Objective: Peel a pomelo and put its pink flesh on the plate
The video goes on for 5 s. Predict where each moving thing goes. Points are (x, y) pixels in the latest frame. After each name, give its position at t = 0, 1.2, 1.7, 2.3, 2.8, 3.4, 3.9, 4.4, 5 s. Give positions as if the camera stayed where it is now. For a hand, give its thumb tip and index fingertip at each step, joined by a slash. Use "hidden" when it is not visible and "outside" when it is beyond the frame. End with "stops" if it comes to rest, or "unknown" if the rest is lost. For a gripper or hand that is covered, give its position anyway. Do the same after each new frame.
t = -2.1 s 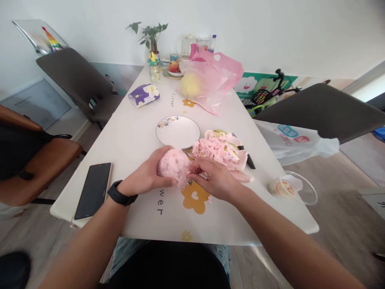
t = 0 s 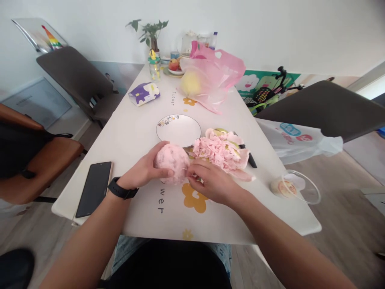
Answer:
left hand: (173, 171)/(170, 143) (174, 168)/(171, 142) (175, 169)/(172, 141) (177, 169)/(172, 142) (174, 167)/(171, 142) (174, 164)/(172, 141) (174, 163)/(171, 141) (175, 164)/(173, 141) (171, 161)/(171, 141)
right hand: (190, 176)/(190, 181) (187, 170)/(181, 167) (186, 170)/(185, 174) (185, 175)/(188, 178) (185, 173)/(186, 176) (185, 171)/(184, 172) (184, 173)/(184, 174) (185, 174)/(184, 175) (194, 183)/(195, 189)

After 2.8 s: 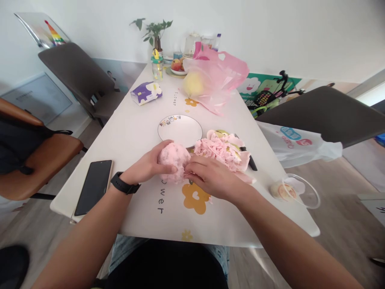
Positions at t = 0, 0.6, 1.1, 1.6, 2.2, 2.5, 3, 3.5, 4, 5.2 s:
left hand: (176, 168)/(173, 142) (175, 164)/(174, 142) (175, 163)/(173, 141) (176, 165)/(175, 141) (173, 161)/(173, 142) (172, 160)/(172, 141) (183, 171)/(172, 143) (187, 174)/(172, 144) (187, 171)/(172, 144) (184, 168)/(171, 143)
right hand: (186, 173)/(187, 177) (186, 172)/(185, 172) (186, 174)/(185, 174) (186, 174)/(185, 176) (194, 184)/(196, 190) (215, 167)/(207, 166) (189, 169)/(192, 169) (192, 171)/(195, 172) (194, 173)/(197, 177) (191, 169)/(194, 175)

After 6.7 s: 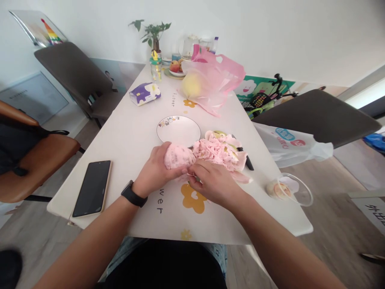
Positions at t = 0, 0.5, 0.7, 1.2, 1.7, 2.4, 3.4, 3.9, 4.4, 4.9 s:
peeled pink pomelo: (179, 159) (177, 159) (175, 158) (171, 157) stops
left hand: (185, 169)/(171, 144) (182, 164)/(170, 143) (179, 158)/(170, 144) (171, 151)/(165, 141) (173, 152)/(165, 142) (178, 154)/(170, 144) (175, 151)/(167, 144) (176, 154)/(168, 144) (174, 153)/(167, 144) (173, 151)/(166, 142)
right hand: (193, 173)/(192, 177) (201, 184)/(196, 188) (209, 177)/(207, 182) (218, 154)/(216, 158) (179, 168)/(192, 177) (187, 171)/(190, 175) (185, 173)/(191, 176) (182, 171)/(188, 171) (183, 167)/(190, 171) (182, 171)/(191, 169)

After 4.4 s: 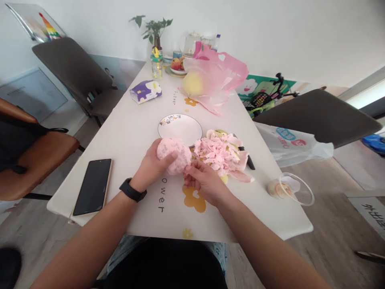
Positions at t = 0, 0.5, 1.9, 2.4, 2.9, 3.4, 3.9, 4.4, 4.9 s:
right hand: (186, 166)/(192, 170) (185, 170)/(193, 168) (183, 158)/(190, 163) (188, 163)/(191, 164) (187, 161)/(191, 164) (185, 161)/(188, 161) (197, 154)/(199, 159) (187, 164)/(190, 165) (188, 165)/(188, 164)

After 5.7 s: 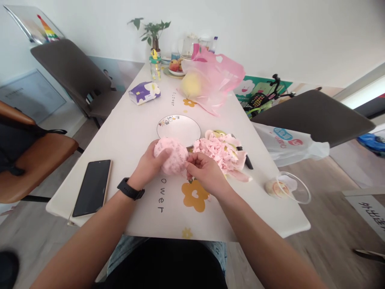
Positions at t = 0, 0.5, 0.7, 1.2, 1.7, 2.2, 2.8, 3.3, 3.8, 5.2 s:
left hand: (169, 147)/(166, 142) (169, 147)/(166, 141) (168, 147)/(167, 141) (168, 147)/(166, 141) (169, 147)/(165, 141) (170, 148)/(165, 141) (166, 148)/(165, 141) (164, 152)/(164, 142) (169, 157)/(165, 144) (172, 153)/(171, 145)
right hand: (185, 165)/(189, 166) (189, 166)/(188, 164) (185, 169)/(186, 165) (185, 173)/(188, 178) (186, 163)/(188, 167) (186, 163)/(189, 166) (211, 160)/(202, 159) (186, 172)/(178, 152) (185, 172)/(184, 152) (186, 168)/(181, 165)

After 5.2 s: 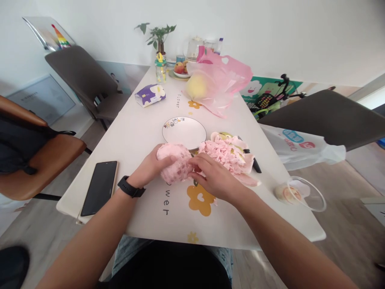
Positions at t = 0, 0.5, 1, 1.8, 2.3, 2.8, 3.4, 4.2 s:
right hand: (191, 171)/(186, 167) (191, 170)/(189, 171) (192, 170)/(191, 172) (208, 176)/(205, 181) (190, 166)/(197, 175) (194, 169)/(197, 174) (194, 166)/(199, 176) (193, 167)/(201, 179)

